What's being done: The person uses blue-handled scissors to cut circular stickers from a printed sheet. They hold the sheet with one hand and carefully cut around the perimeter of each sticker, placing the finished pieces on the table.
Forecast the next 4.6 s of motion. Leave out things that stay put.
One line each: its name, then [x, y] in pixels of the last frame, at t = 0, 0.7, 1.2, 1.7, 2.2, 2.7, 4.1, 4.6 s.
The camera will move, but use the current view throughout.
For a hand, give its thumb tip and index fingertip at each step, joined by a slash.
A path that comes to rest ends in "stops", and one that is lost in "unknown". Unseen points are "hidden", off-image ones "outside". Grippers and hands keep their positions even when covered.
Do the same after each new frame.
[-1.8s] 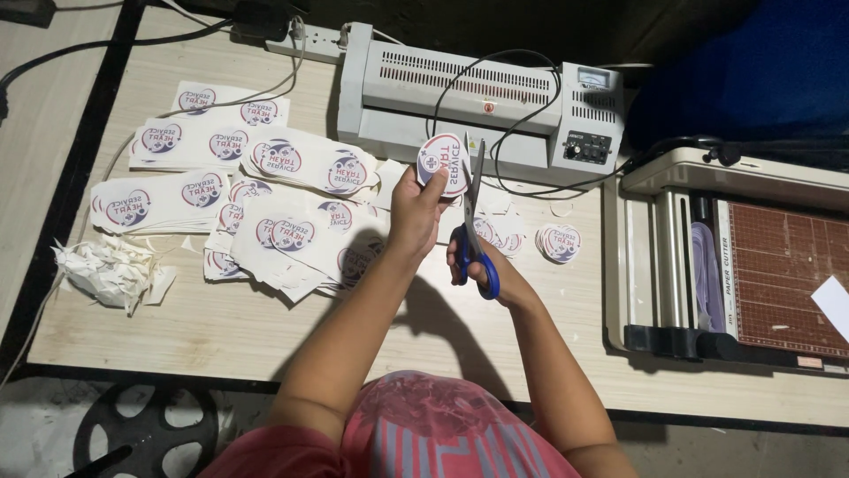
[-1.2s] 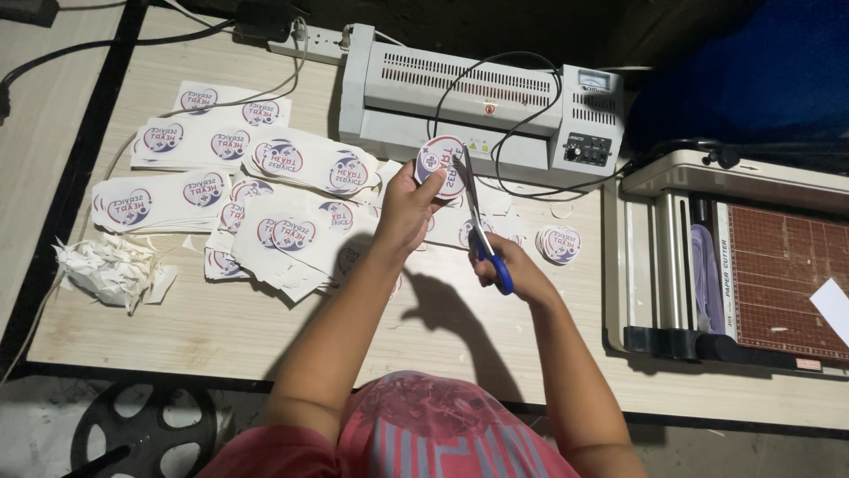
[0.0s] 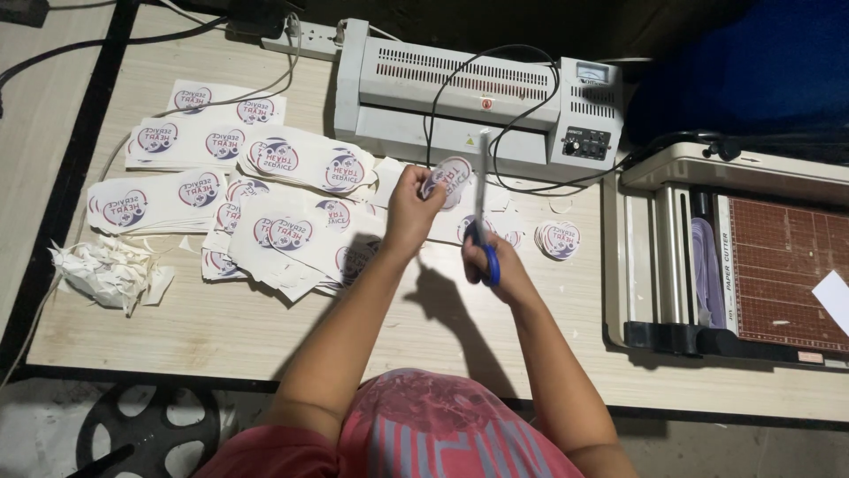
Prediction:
blue-handled scissors: [482, 226] [498, 204] [474, 243] [474, 240] [483, 241] [574, 246] [467, 198] [457, 203]
round printed sticker: [450, 182] [454, 205] [444, 207] [443, 208] [433, 208] [544, 253] [565, 240] [565, 240]
left hand: [446, 186]/[439, 180] [452, 188]/[452, 184] [450, 187]/[448, 184] [451, 189]/[449, 187] [449, 196]/[443, 190] [555, 256]/[558, 223] [442, 200]/[453, 192] [429, 193]/[431, 192]
right hand: [464, 250]/[466, 253] [469, 228]/[479, 221] [490, 284]/[463, 267] [487, 279]/[465, 268] [477, 276]/[487, 270] [555, 249]/[562, 245] [461, 216]/[468, 212] [450, 222]/[458, 216]

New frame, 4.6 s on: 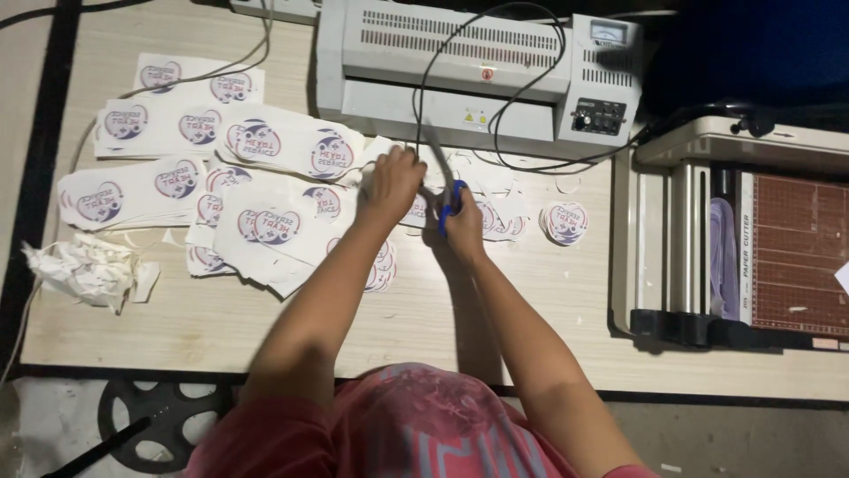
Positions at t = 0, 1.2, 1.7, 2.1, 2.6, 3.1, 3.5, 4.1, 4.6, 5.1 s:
blue-handled scissors: [447, 183] [427, 235] [433, 230] [434, 231] [449, 230] [441, 230] [444, 229] [446, 222] [455, 220] [457, 220]
single-logo sticker piece: hidden [407, 144] [408, 151] [412, 151] [414, 159] [417, 166] [427, 167] [430, 172] [433, 170] [423, 173]
left hand: [417, 174]/[419, 172] [399, 163]/[403, 166] [400, 170]/[402, 173] [401, 169]/[400, 175] [402, 173]/[402, 171] [412, 178]/[414, 181] [433, 186]/[435, 191] [434, 190]/[433, 197] [422, 183]/[423, 185] [403, 176]/[409, 175]
right hand: [440, 204]/[448, 197] [432, 278]/[409, 261] [441, 272]/[406, 234] [440, 278]/[422, 255] [437, 272]/[443, 252] [450, 277]/[428, 260] [462, 268]/[427, 252] [458, 264]/[433, 247] [456, 262]/[441, 242] [441, 261]/[443, 243]

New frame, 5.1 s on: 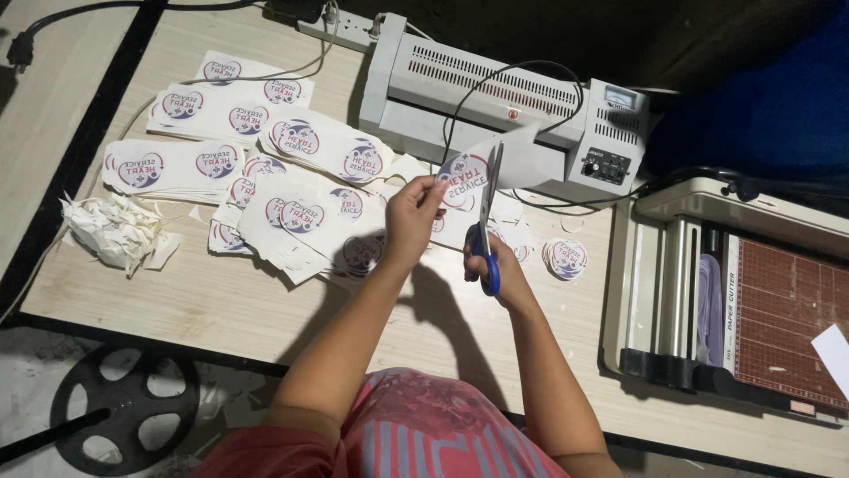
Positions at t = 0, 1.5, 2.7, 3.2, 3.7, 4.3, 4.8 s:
blue-handled scissors: [484, 230] [484, 242] [486, 237] [489, 239] [489, 245] [492, 247] [534, 239]
single-logo sticker piece: [466, 181] [451, 195] [459, 199] [456, 206] [443, 207] [446, 209] [491, 236]
left hand: [444, 184]/[448, 185] [438, 178]/[441, 168] [452, 200]/[450, 186] [450, 204]/[449, 189] [437, 194]/[436, 184] [438, 195]/[446, 183] [486, 222]/[490, 215]
right hand: [468, 261]/[466, 252] [475, 277]/[476, 265] [495, 277]/[474, 264] [486, 276]/[483, 261] [480, 284]/[490, 270] [483, 285]/[492, 271] [505, 251]/[513, 240]

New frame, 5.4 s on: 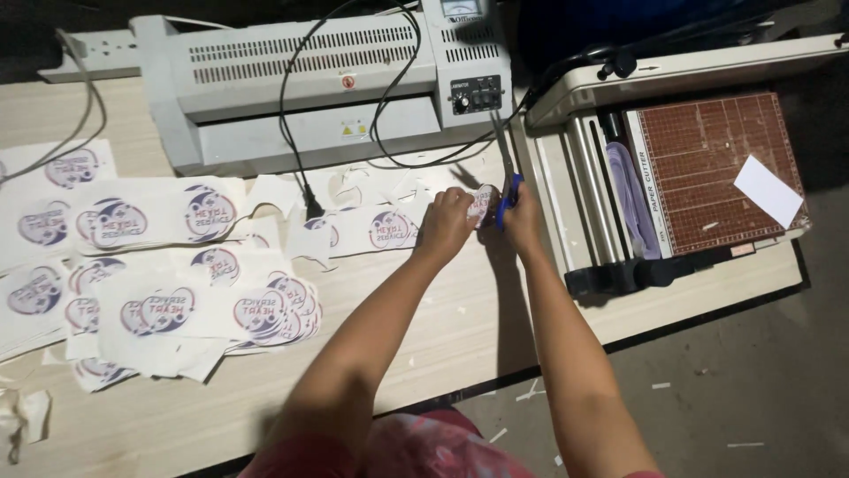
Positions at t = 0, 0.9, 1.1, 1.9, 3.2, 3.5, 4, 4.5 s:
blue-handled scissors: [509, 179] [392, 213] [346, 235] [351, 229] [396, 185] [411, 157] [330, 273] [304, 271]
printed sticker strip: [356, 231] [356, 231] [339, 236] [326, 239] [303, 196] [333, 194] [286, 143] [292, 139]
left hand: [475, 220]/[472, 200] [375, 246]/[363, 230] [340, 261]/[326, 239] [292, 257]/[290, 243] [278, 224]/[280, 220] [262, 224]/[269, 221] [231, 216]/[239, 217] [236, 222]/[251, 222]
right hand: [500, 197]/[506, 191] [404, 231]/[398, 212] [365, 252]/[353, 229] [365, 248]/[368, 237] [366, 211]/[366, 208] [382, 187]/[391, 174] [336, 310]/[321, 283] [312, 321]/[296, 285]

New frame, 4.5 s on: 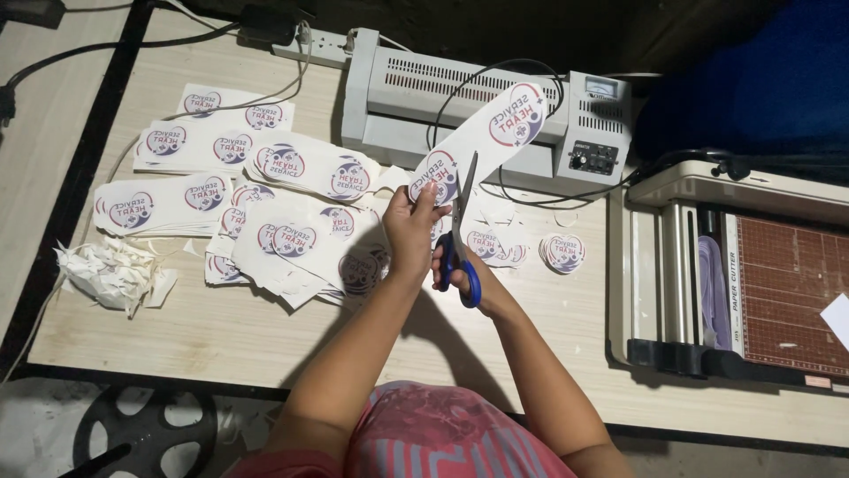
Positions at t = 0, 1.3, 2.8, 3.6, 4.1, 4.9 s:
blue-handled scissors: [456, 240] [466, 234] [484, 240] [488, 249] [490, 249] [482, 253]
printed sticker strip: [472, 146] [459, 179] [449, 192] [446, 195] [442, 200] [441, 206]
left hand: [430, 185]/[436, 190] [449, 191]/[451, 194] [439, 188]/[441, 185] [435, 182]/[437, 171] [433, 184]/[433, 168] [440, 187]/[429, 182]
right hand: [459, 275]/[436, 253] [463, 265]/[449, 255] [481, 275]/[478, 265] [484, 288]/[483, 270] [493, 287]/[483, 273] [482, 298]/[482, 277]

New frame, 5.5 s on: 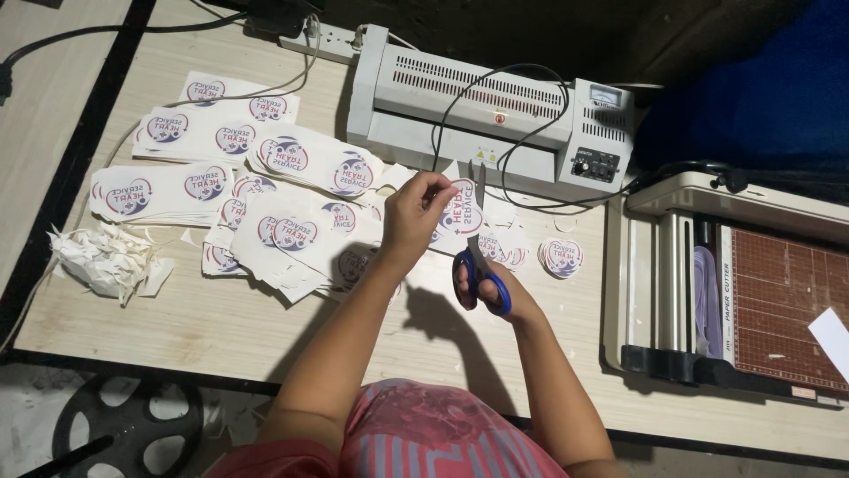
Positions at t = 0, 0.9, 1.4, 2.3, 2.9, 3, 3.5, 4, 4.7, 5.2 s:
blue-handled scissors: [475, 248] [501, 211] [522, 190] [504, 208] [508, 220] [510, 220] [504, 232] [549, 261] [608, 238] [601, 242]
printed sticker strip: [459, 207] [457, 213] [480, 184] [474, 164] [467, 172] [466, 174] [457, 182] [522, 267] [584, 251] [583, 252]
left hand: [456, 191]/[448, 186] [450, 200]/[461, 169] [471, 208]/[465, 202] [479, 155]/[482, 148] [475, 166]/[480, 159] [475, 168]/[480, 161] [460, 176]/[463, 166] [527, 275]/[526, 257] [584, 247]/[589, 232] [581, 246]/[587, 236]
right hand: [492, 288]/[464, 281] [475, 233]/[478, 228] [487, 198]/[489, 194] [512, 240]/[485, 232] [507, 251]/[509, 245] [508, 255]/[511, 248] [502, 258]/[502, 257] [534, 267]/[540, 263] [606, 258]/[615, 246] [599, 262]/[611, 243]

